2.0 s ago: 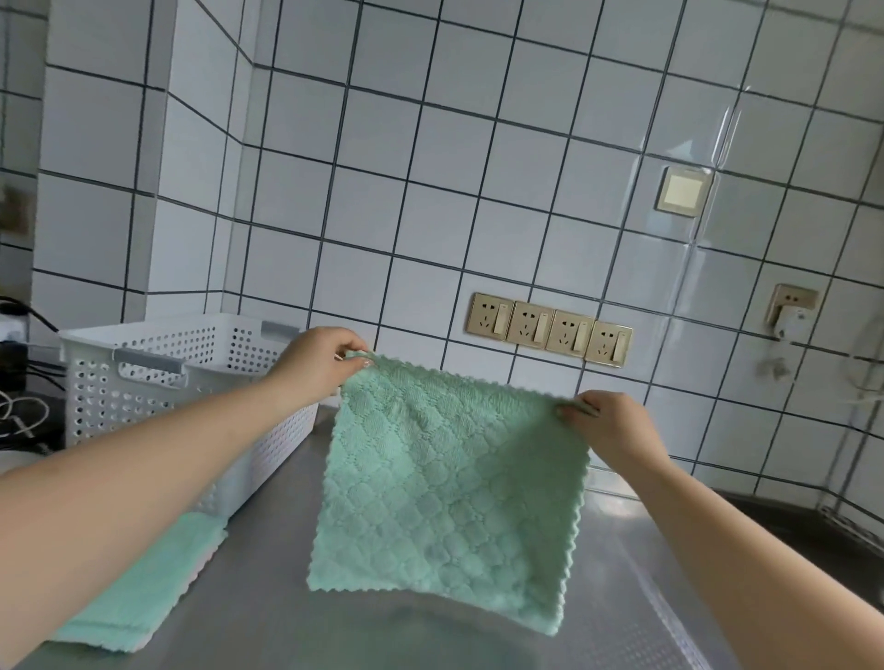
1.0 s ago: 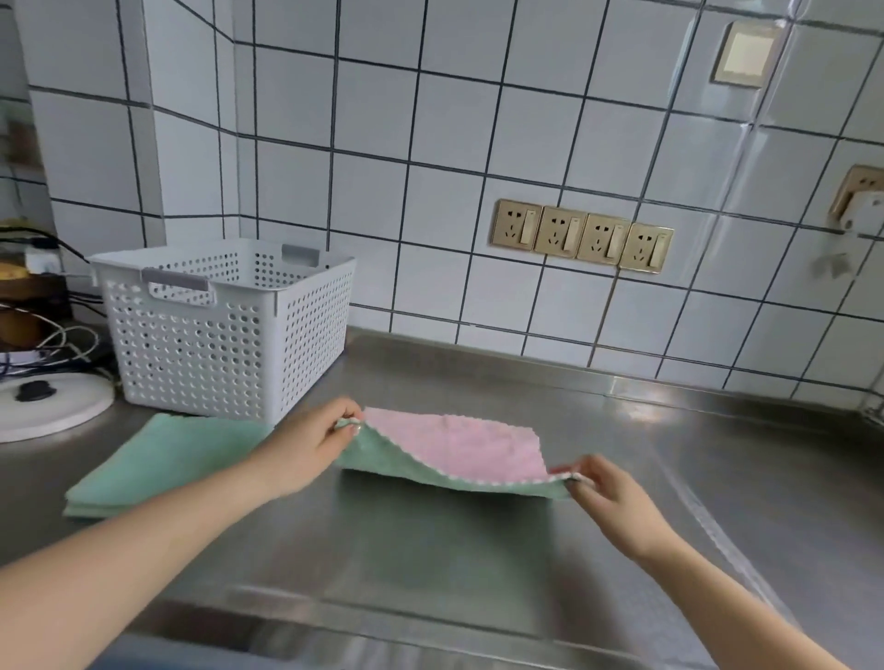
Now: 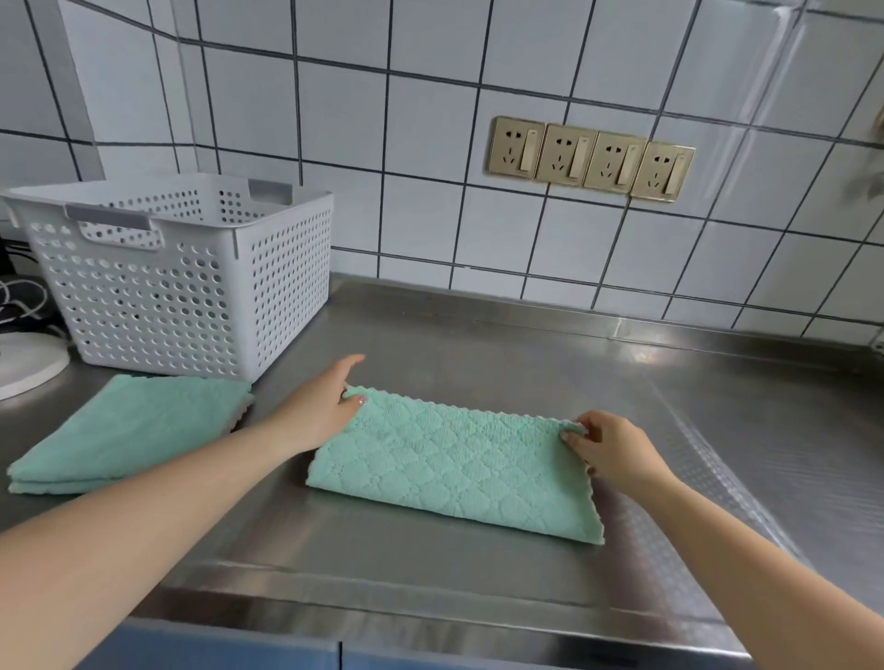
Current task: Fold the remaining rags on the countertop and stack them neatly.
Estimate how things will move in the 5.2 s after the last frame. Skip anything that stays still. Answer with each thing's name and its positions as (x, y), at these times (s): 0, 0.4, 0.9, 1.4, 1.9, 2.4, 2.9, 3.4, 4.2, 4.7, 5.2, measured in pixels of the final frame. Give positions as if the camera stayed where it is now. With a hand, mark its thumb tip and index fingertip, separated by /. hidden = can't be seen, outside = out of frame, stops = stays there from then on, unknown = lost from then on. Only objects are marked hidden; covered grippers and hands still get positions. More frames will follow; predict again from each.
green and pink rag: (459, 463) (461, 463) (454, 469) (454, 465) (437, 440) (442, 514) (442, 521) (449, 486) (451, 449) stops
left hand: (365, 390)/(363, 347) (371, 395)/(365, 351) (442, 428)/(456, 408) (405, 438)/(392, 400) (454, 523)/(455, 521) (369, 500)/(379, 501) (330, 610)/(415, 534) (386, 499)/(379, 532) (410, 430)/(409, 405) (433, 434)/(441, 412) (429, 440)/(418, 401)
right hand: (563, 433)/(569, 436) (561, 432)/(568, 426) (453, 435)/(454, 410) (502, 462)/(526, 428) (489, 443)/(451, 437) (494, 474)/(475, 485) (536, 640)/(477, 536) (515, 498)/(501, 509) (497, 427)/(503, 449) (449, 438)/(443, 420) (460, 443)/(482, 414)

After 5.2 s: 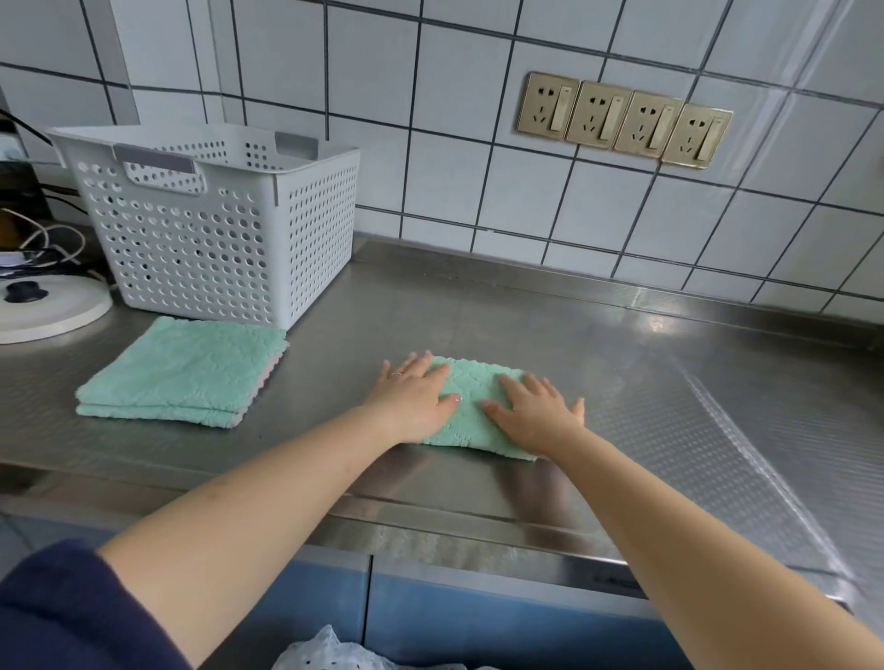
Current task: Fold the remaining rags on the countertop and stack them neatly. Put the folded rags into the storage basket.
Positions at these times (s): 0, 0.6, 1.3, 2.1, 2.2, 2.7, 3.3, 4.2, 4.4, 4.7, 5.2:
green and pink rag: (472, 405) (463, 401) (196, 340) (206, 368) (206, 364) (189, 355) (322, 327) (467, 210) (443, 136) (366, 84) (255, 101)
stack of folded green rags: (185, 370) (185, 370) (185, 370) (185, 370) (185, 370) (159, 404) (306, 379) (466, 225) (444, 142) (354, 81) (226, 102)
left hand: (454, 389)/(443, 355) (420, 390)/(422, 366) (143, 332)/(148, 298) (193, 340)/(205, 322) (186, 346)/(191, 315) (147, 326)/(130, 307) (282, 324)/(282, 300) (430, 217)/(444, 193) (405, 149)/(420, 112) (327, 94)/(334, 78) (220, 108)/(242, 87)
right hand: (484, 394)/(504, 370) (497, 403)/(506, 368) (233, 348)/(257, 321) (196, 346)/(208, 328) (199, 351)/(235, 324) (219, 348)/(263, 338) (364, 329)/(380, 302) (495, 224)/(502, 208) (476, 160)/(482, 143) (405, 102)/(412, 92) (299, 125)/(319, 119)

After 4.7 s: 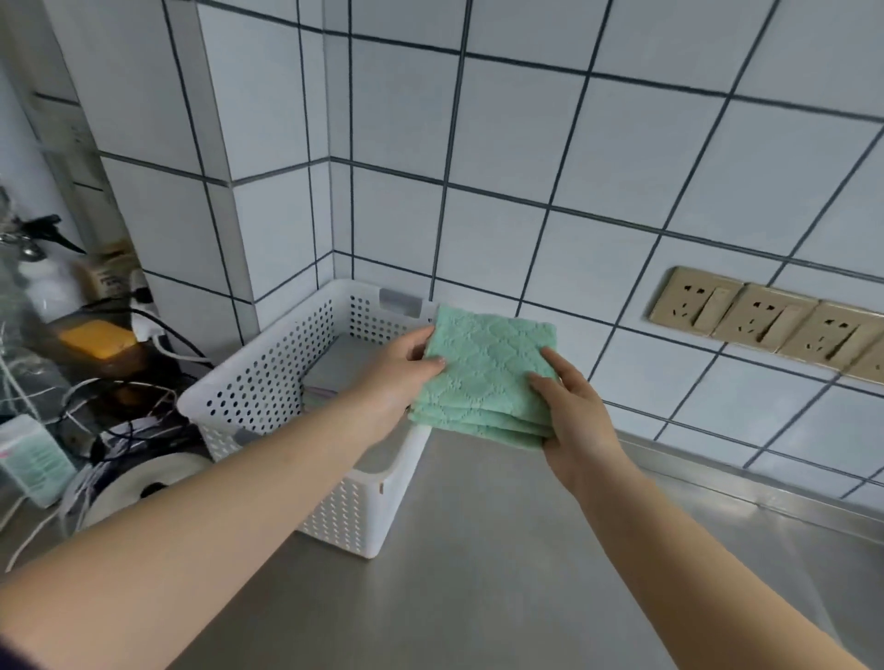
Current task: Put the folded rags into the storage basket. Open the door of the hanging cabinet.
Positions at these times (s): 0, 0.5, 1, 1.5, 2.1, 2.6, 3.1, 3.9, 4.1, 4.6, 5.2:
green and pink rag: (488, 366) (367, 313) (365, 334) (372, 349) (354, 349) (354, 349) (354, 349) (354, 349) hidden hidden hidden
stack of folded green rags: (479, 421) (336, 345) (338, 363) (341, 374) (319, 374) (319, 374) (319, 374) (319, 374) hidden hidden hidden
left hand: (443, 363)/(451, 329) (332, 313)/(354, 279) (331, 334)/(343, 304) (361, 329)/(374, 309) (372, 354)/(375, 333) (370, 317)/(379, 315) (406, 327)/(420, 329) outside unknown
right hand: (529, 377)/(536, 347) (407, 333)/(427, 311) (402, 353)/(418, 334) (408, 352)/(413, 365) (385, 355)/(387, 374) (393, 331)/(410, 334) (458, 358)/(484, 342) outside unknown

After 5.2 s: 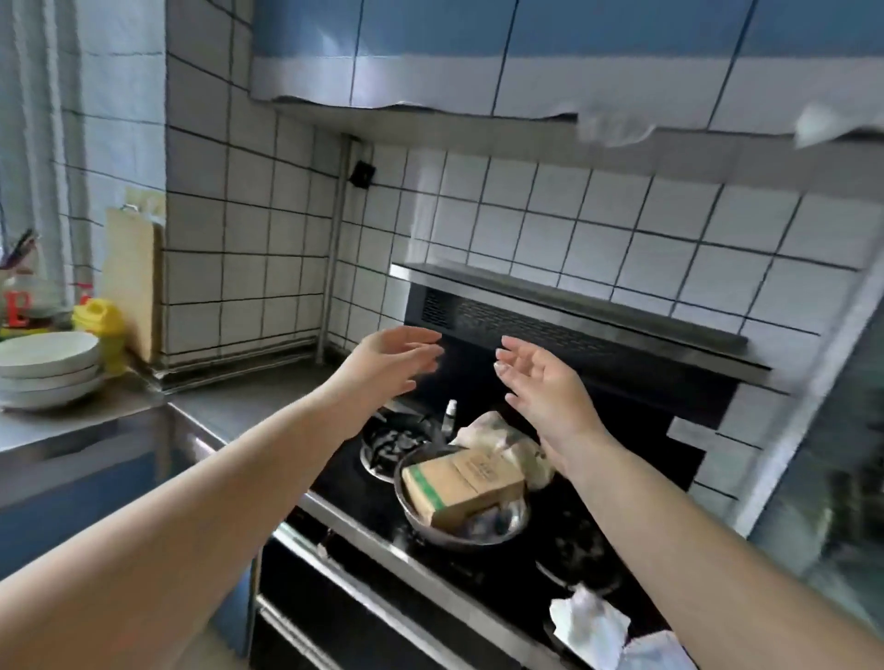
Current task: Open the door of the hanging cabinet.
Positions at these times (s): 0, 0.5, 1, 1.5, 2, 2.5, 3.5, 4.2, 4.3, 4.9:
blue cabinet door: (622, 55) (622, 55) (622, 55) (645, 53) (653, 32) (628, 11) outside outside outside hidden
left hand: (443, 352)/(448, 341) (560, 242)/(565, 234) (602, 128)/(610, 111) (625, 141)/(625, 114) (620, 113)/(615, 96) (556, 86)/(552, 72) (437, 63)/(436, 65) (418, 132)/(400, 100) (406, 162)/(391, 127) (182, 433)/(149, 396)
right hand: (496, 364)/(498, 337) (603, 251)/(606, 230) (652, 147)/(659, 128) (649, 145)/(655, 120) (631, 154)/(640, 143) (548, 95)/(569, 55) (410, 74)/(424, 35) (427, 126)/(435, 91) (424, 158)/(430, 124) (253, 376)/(247, 328)

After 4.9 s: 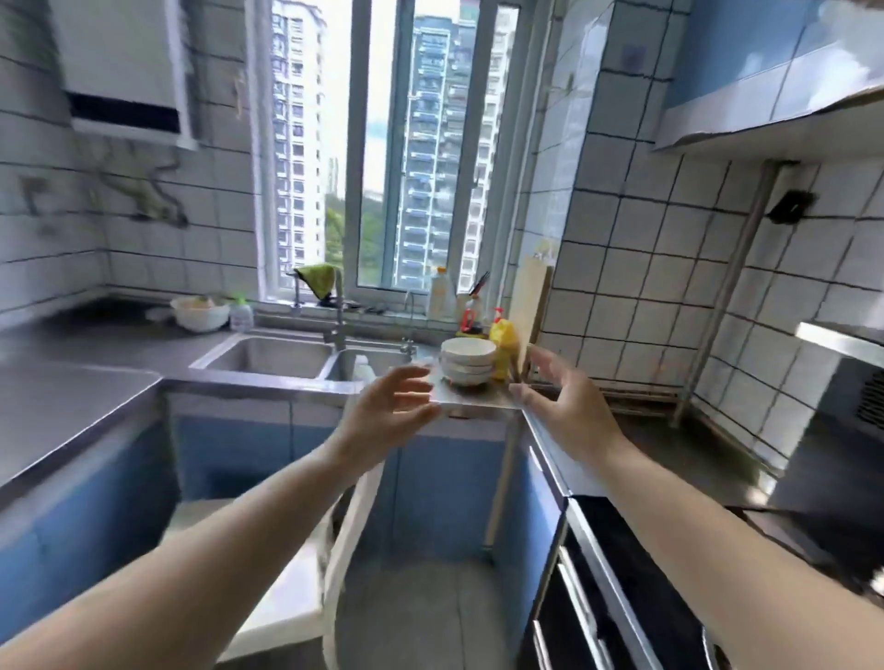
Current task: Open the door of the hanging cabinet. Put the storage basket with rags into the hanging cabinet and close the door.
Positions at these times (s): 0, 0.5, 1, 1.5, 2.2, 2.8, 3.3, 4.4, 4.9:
left hand: (441, 411)/(434, 376) outside outside outside outside outside outside unknown
right hand: (507, 387)/(521, 345) outside/(34, 429) outside outside outside outside outside unknown

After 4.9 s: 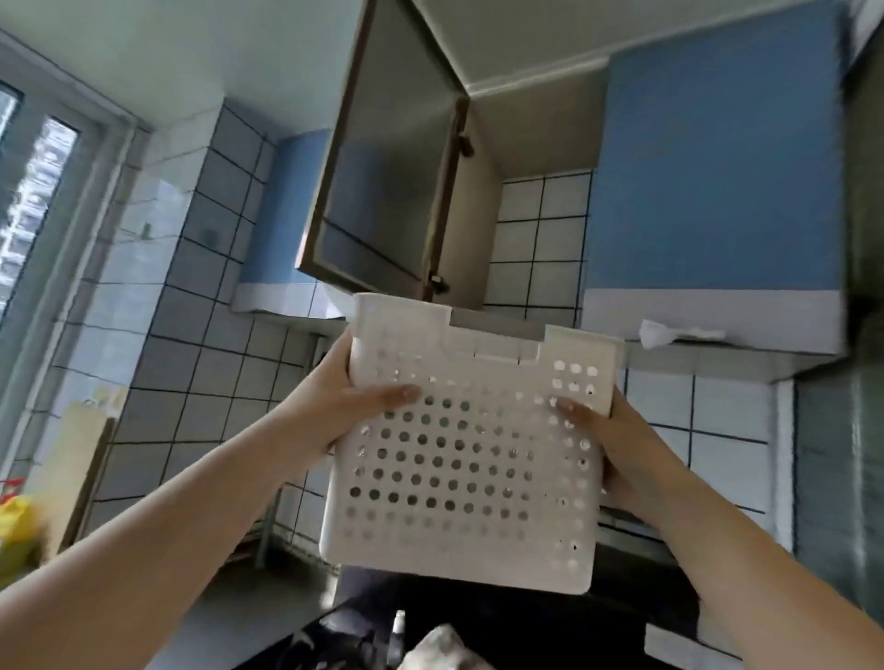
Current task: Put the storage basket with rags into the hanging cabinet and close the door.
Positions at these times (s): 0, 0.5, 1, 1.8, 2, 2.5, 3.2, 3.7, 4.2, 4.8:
white perforated storage basket: (472, 442) (474, 254) (477, 230) (495, 259) (497, 261) (479, 271) (481, 283) (467, 288) (414, 278) (414, 278)
blue cabinet door: (387, 159) (387, 159) (387, 159) (387, 159) (387, 159) (387, 159) (387, 159) (387, 159) (387, 159) (344, 216)
left hand: (417, 397)/(397, 343) (439, 227)/(429, 181) (438, 186)/(436, 160) (462, 236)/(456, 209) (467, 232)/(455, 209) (479, 297)/(486, 269) (484, 305)/(481, 283) (436, 320)/(441, 316) (346, 312)/(322, 288) (400, 313)/(397, 279)
right hand: (553, 405)/(551, 372) (533, 227)/(543, 195) (523, 180)/(525, 157) (530, 230)/(539, 208) (530, 230)/(543, 210) (508, 260)/(523, 237) (498, 317)/(507, 292) (451, 319)/(449, 289) (371, 327)/(361, 298) (386, 322)/(371, 303)

